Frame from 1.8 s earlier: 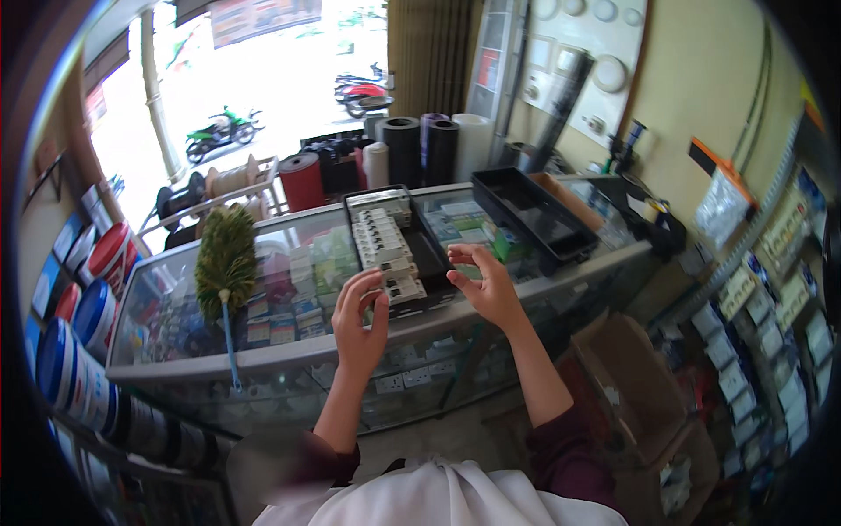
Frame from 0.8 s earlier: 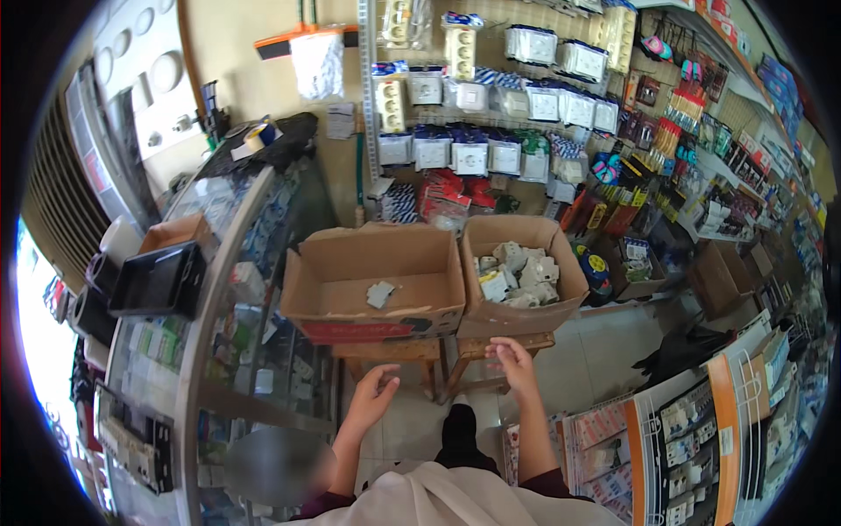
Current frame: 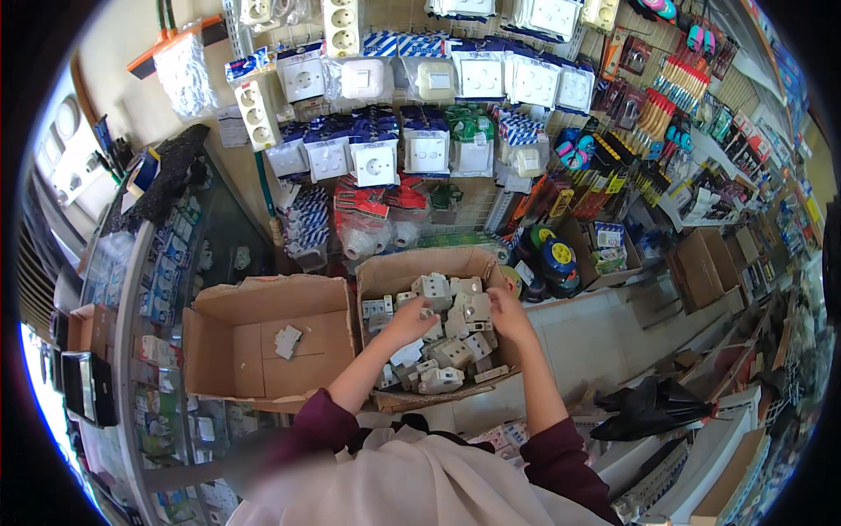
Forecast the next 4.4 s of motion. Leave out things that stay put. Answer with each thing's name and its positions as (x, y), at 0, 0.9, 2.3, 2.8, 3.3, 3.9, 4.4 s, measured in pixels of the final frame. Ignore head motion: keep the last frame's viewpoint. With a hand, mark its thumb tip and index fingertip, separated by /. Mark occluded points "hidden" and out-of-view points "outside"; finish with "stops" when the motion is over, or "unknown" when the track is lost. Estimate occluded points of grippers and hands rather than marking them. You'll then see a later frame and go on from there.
white circuit breaker: hidden (458, 294) (369, 284) (372, 294) (371, 299) (385, 320) (315, 350)
white circuit breaker: hidden hidden hidden hidden (417, 311) (412, 311) (327, 344)
left hand: (439, 319)/(431, 304) (444, 296)/(438, 293) (353, 270)/(373, 274) (358, 278)/(379, 281) (356, 282)/(379, 285) (366, 313)/(394, 298) (300, 343)/(327, 330)
right hand: (493, 307)/(491, 293) (466, 302)/(470, 289) (387, 329)/(390, 316) (440, 370)/(428, 365) (434, 310)/(435, 306) (418, 289)/(401, 284) (325, 323)/(308, 320)

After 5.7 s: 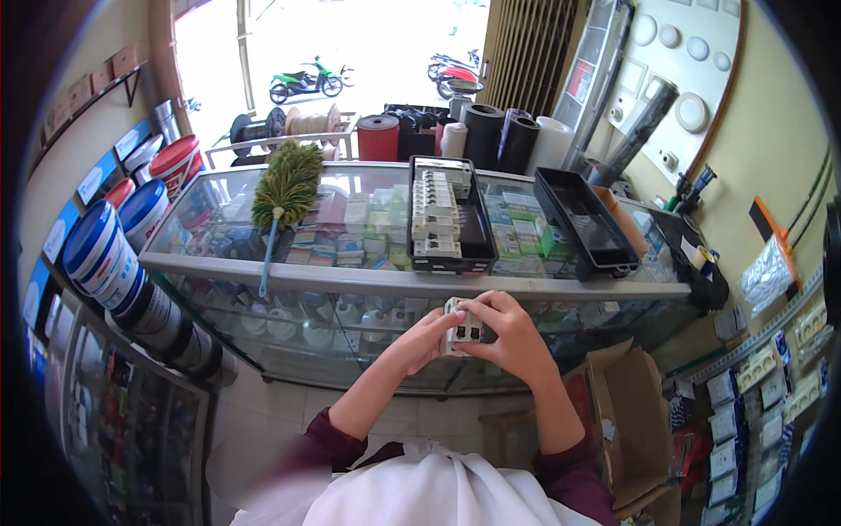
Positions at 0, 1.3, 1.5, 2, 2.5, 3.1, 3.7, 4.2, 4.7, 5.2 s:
white circuit breaker: (457, 327) (447, 187) stops
white circuit breaker: (473, 327) (459, 183) (461, 184) (463, 189) (463, 191) (463, 190) (464, 192) (468, 192) (463, 185) (461, 187)
left hand: (458, 312)/(466, 312) (452, 202)/(445, 181) (454, 203)/(446, 182) (454, 203)/(448, 182) stops
right hand: (465, 348)/(466, 304) (455, 194)/(453, 182) (458, 196)/(453, 182) (464, 216)/(458, 181) (464, 215)/(460, 181) (461, 215)/(460, 177) (462, 212)/(463, 176) (469, 201)/(467, 179) (459, 193)/(462, 182) (461, 194)/(461, 182)

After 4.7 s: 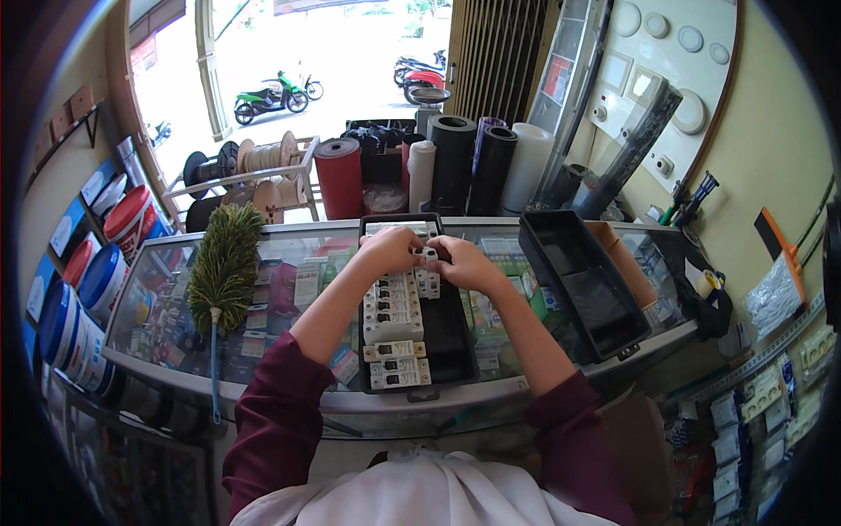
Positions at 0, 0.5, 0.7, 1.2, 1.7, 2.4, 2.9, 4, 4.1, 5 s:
left hand: (420, 267)/(418, 250) (421, 269)/(420, 251) (422, 267)/(418, 249) (425, 261)/(423, 250) (425, 259)/(425, 250) (426, 249)/(421, 207) (593, 435)/(607, 418) outside outside outside
right hand: (427, 266)/(431, 247) (430, 262)/(430, 243) (429, 259)/(431, 245) (426, 283)/(427, 247) (430, 284)/(430, 245) (515, 260)/(516, 219) (612, 443)/(609, 422) outside outside outside

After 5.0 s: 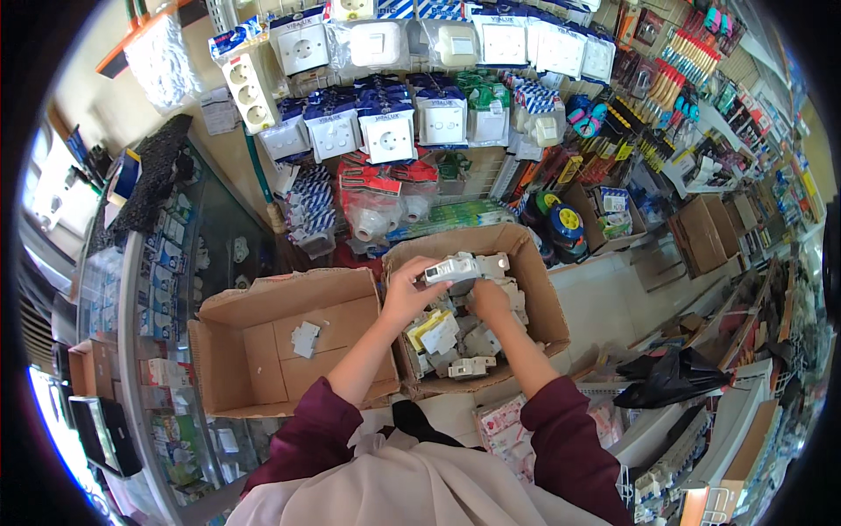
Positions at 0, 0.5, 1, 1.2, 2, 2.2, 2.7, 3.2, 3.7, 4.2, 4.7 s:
white circuit breaker: (447, 274) (432, 276) (375, 325) (329, 346) (203, 504) outside outside hidden hidden hidden hidden
white circuit breaker: hidden (479, 281) (429, 309) (349, 329) (203, 497) (199, 524) outside hidden hidden hidden hidden
left hand: (445, 284)/(443, 266) (427, 291)/(423, 271) (347, 305)/(374, 275) (300, 331)/(323, 305) (184, 491)/(187, 469) (185, 518)/(186, 500) outside outside unknown
right hand: (472, 301)/(477, 294) (490, 282)/(489, 275) (441, 297)/(435, 271) (358, 317)/(335, 301) (194, 508)/(173, 483) outside outside unknown

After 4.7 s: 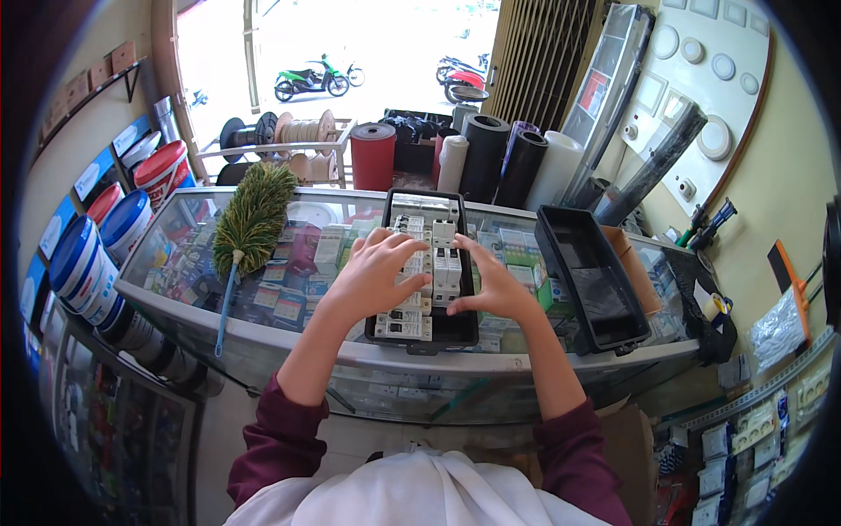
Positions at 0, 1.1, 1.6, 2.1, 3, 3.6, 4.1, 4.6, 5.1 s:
black plastic tray of circuit breakers: (424, 270) (424, 270) (424, 270) (424, 270) (424, 270) (424, 270) (424, 270) (427, 271) (404, 280)
white circuit breaker: (442, 272) (444, 318) (450, 320) (441, 323) (443, 322) (445, 322) (338, 265) stops
white circuit breaker: (453, 272) (463, 318) (469, 316) (454, 323) (458, 323) (460, 323) (337, 277) stops
left hand: (426, 283)/(423, 246) (461, 306)/(440, 280) (464, 295)/(440, 288) (448, 306)/(444, 292) (447, 326)/(445, 294) (453, 331)/(444, 295) (434, 322)/(430, 284) (378, 336)/(371, 303) (330, 317)/(330, 288)
right hand: (449, 306)/(460, 238) (463, 338)/(462, 290) (472, 330)/(469, 292) (453, 344)/(462, 290) (456, 358)/(466, 287) (455, 355)/(467, 294) (462, 351)/(474, 290) (471, 302)/(475, 304) (431, 328)/(440, 339)

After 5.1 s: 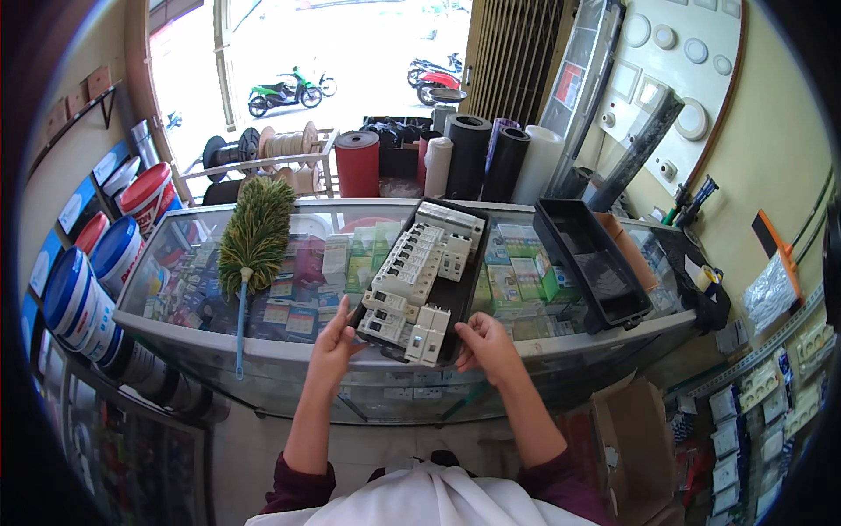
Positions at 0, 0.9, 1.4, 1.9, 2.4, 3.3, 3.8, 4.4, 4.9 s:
black plastic tray of circuit breakers: (422, 281) (412, 275) (428, 273) (438, 272) (438, 272) (438, 272) hidden hidden hidden
left hand: (353, 325)/(347, 297) (303, 306)/(332, 297) (305, 242)/(339, 255) (296, 301)/(291, 273) (505, 420)/(518, 406) (643, 525)/(648, 523) outside stops
right hand: (454, 324)/(463, 334) (504, 238)/(500, 232) (538, 295)/(537, 287) (551, 321)/(553, 310) (583, 416)/(580, 406) outside outside outside outside

